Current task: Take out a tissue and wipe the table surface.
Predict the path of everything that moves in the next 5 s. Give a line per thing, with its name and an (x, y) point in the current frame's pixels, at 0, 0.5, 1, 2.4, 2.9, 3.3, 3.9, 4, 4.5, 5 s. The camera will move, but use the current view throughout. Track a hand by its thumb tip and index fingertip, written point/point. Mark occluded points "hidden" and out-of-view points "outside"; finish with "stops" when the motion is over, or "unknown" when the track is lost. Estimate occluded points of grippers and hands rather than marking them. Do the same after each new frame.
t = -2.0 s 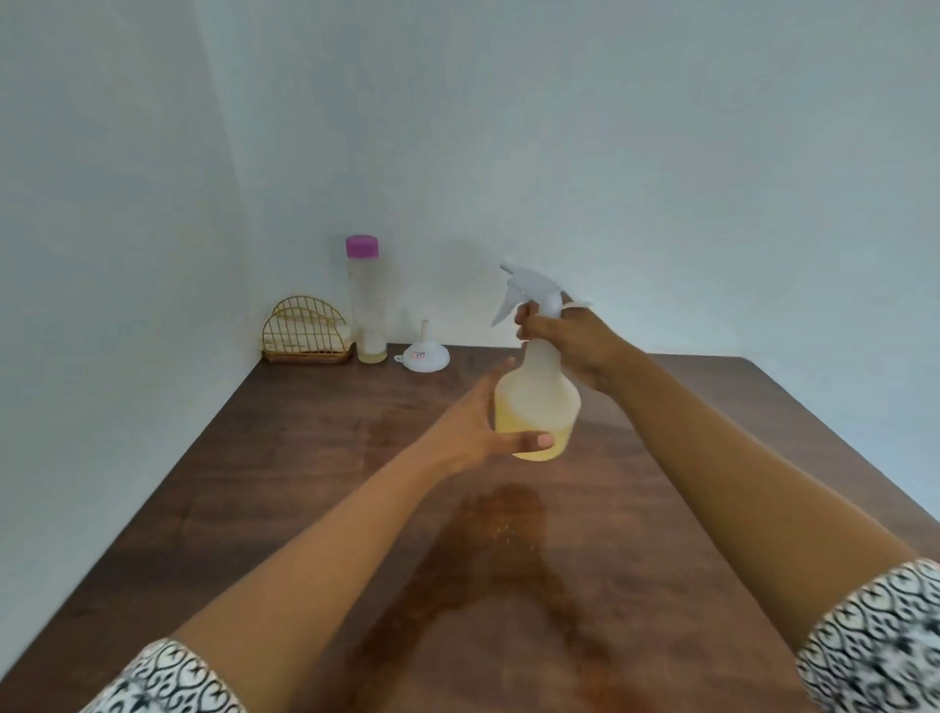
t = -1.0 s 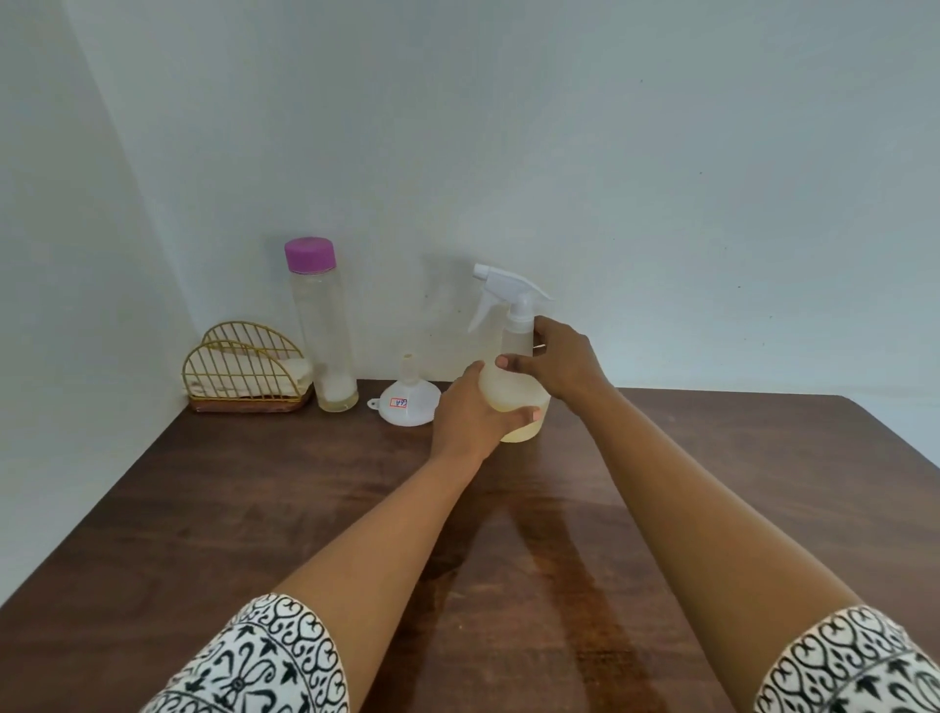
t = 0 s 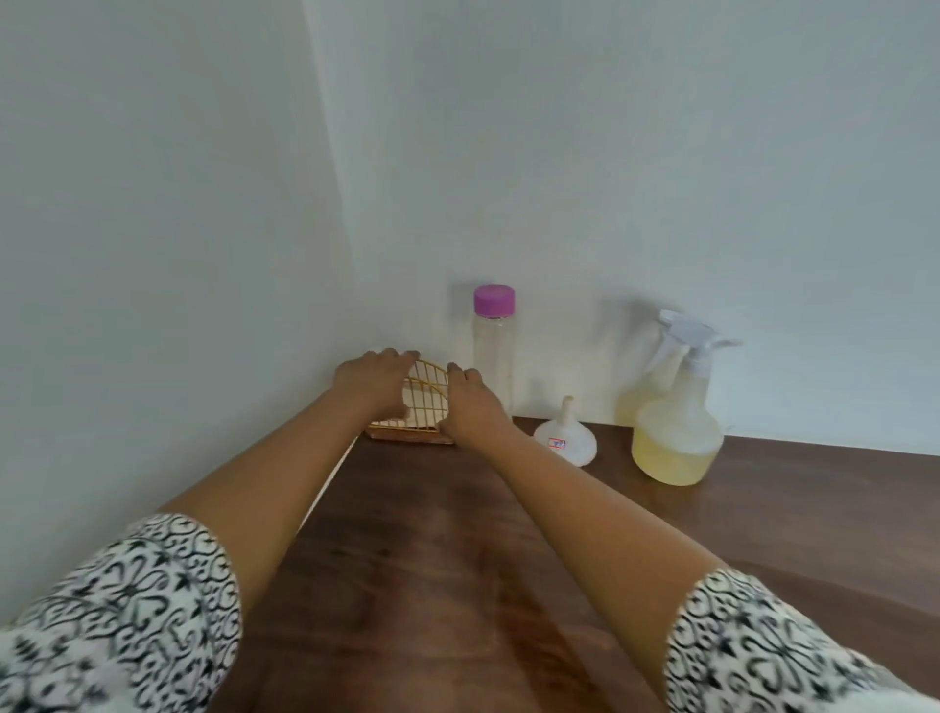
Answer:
white folded tissue: hidden hidden (435, 440) (692, 607) hidden outside outside outside outside outside
left hand: (406, 409)/(414, 348) (391, 407)/(419, 364) (387, 418)/(416, 372) (681, 578)/(679, 521) unknown
right hand: (446, 419)/(450, 363) (449, 430)/(445, 394) (449, 445)/(431, 427) (719, 530)/(704, 514) outside outside outside outside outside outside

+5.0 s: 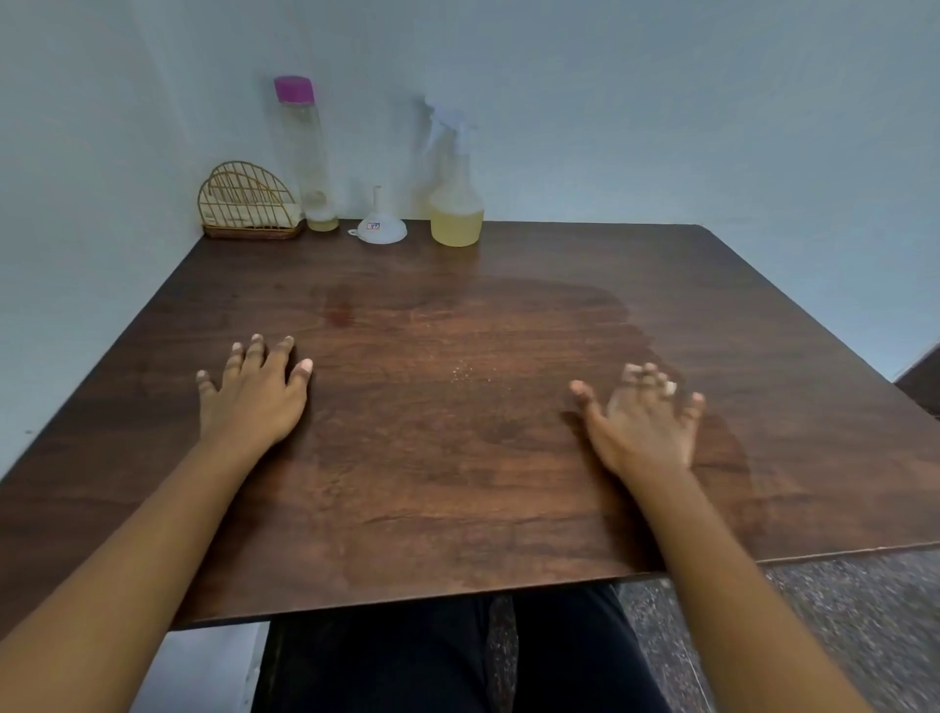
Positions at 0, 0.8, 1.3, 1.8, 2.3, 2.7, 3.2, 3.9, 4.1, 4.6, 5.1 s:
white folded tissue: (649, 384) (453, 343) (612, 335) (510, 316) (369, 301) (617, 299) (418, 276) (348, 295) (488, 285) (399, 274) (417, 328)
left hand: (304, 359)/(284, 336) (283, 360)/(280, 333) (276, 363)/(277, 333) (281, 363)/(279, 331) (287, 335)/(282, 309) (288, 337)/(282, 310) (287, 335)/(282, 308) (259, 338)/(253, 312) (262, 338)/(255, 310) (261, 338)/(254, 309) (250, 360)/(244, 331)
right hand: (582, 383)/(643, 365) (387, 364)/(442, 327) (561, 330)/(614, 320) (479, 315)/(517, 296) (320, 312)/(365, 286) (582, 288)/(631, 289) (384, 277)/(424, 261) (312, 302)/(356, 278) (453, 281)/(501, 271) (368, 273)/(412, 257) (381, 331)/(426, 303)

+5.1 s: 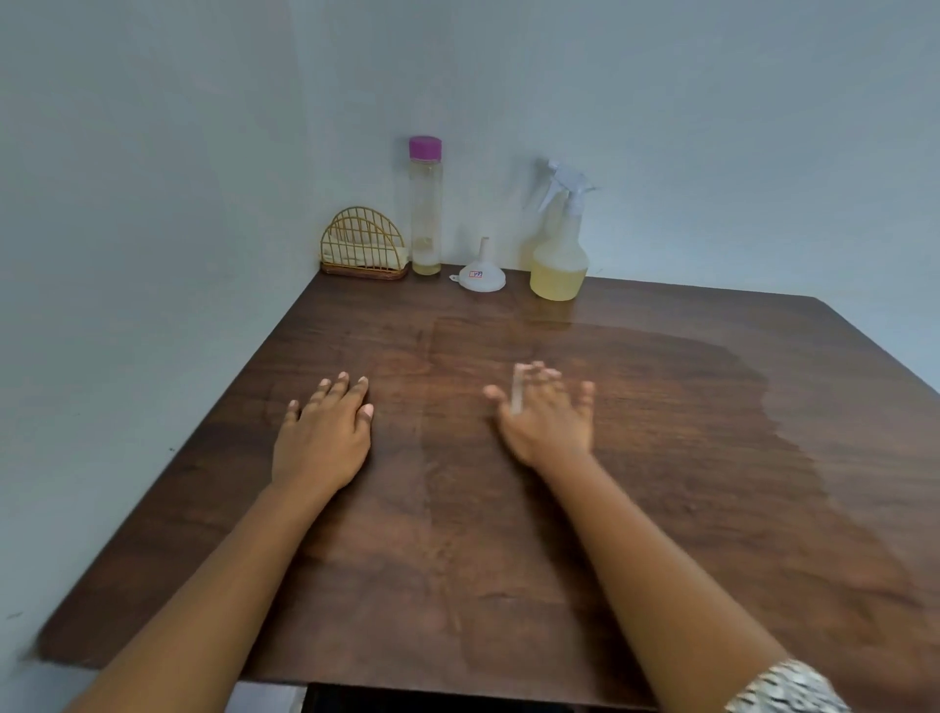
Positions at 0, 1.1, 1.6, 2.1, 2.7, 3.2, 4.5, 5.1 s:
white folded tissue: (523, 385) (648, 526) (524, 519) (585, 392) (757, 414) (851, 575) (737, 555) (539, 649)
left hand: (363, 401)/(358, 371) (393, 450)/(385, 412) (424, 426)/(415, 398) (433, 392)/(422, 369) (438, 392)/(423, 370) (460, 426)/(441, 399) (464, 442)/(448, 414) (464, 441)/(449, 414)
right hand: (491, 386)/(531, 360) (616, 532)/(649, 472) (472, 555)/(518, 473) (537, 405)/(577, 375) (731, 413)/(753, 392) (818, 580)/(845, 521) (757, 556)/(735, 536) outside/(515, 676)

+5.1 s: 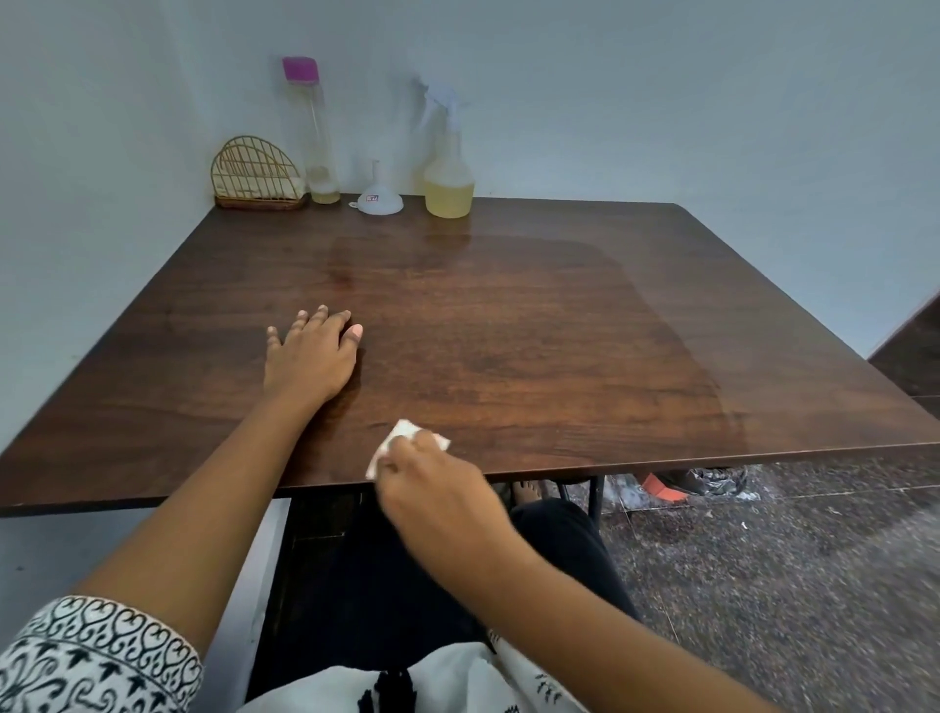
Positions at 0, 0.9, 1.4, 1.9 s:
white folded tissue: (405, 444) (524, 264) (674, 165) (846, 281)
left hand: (354, 324)/(343, 310) (519, 224)/(523, 247) (657, 167)/(658, 149) (773, 277)/(753, 263)
right hand: (400, 482)/(391, 467) (524, 257)/(523, 248) (684, 149)/(669, 160) (850, 277)/(849, 276)

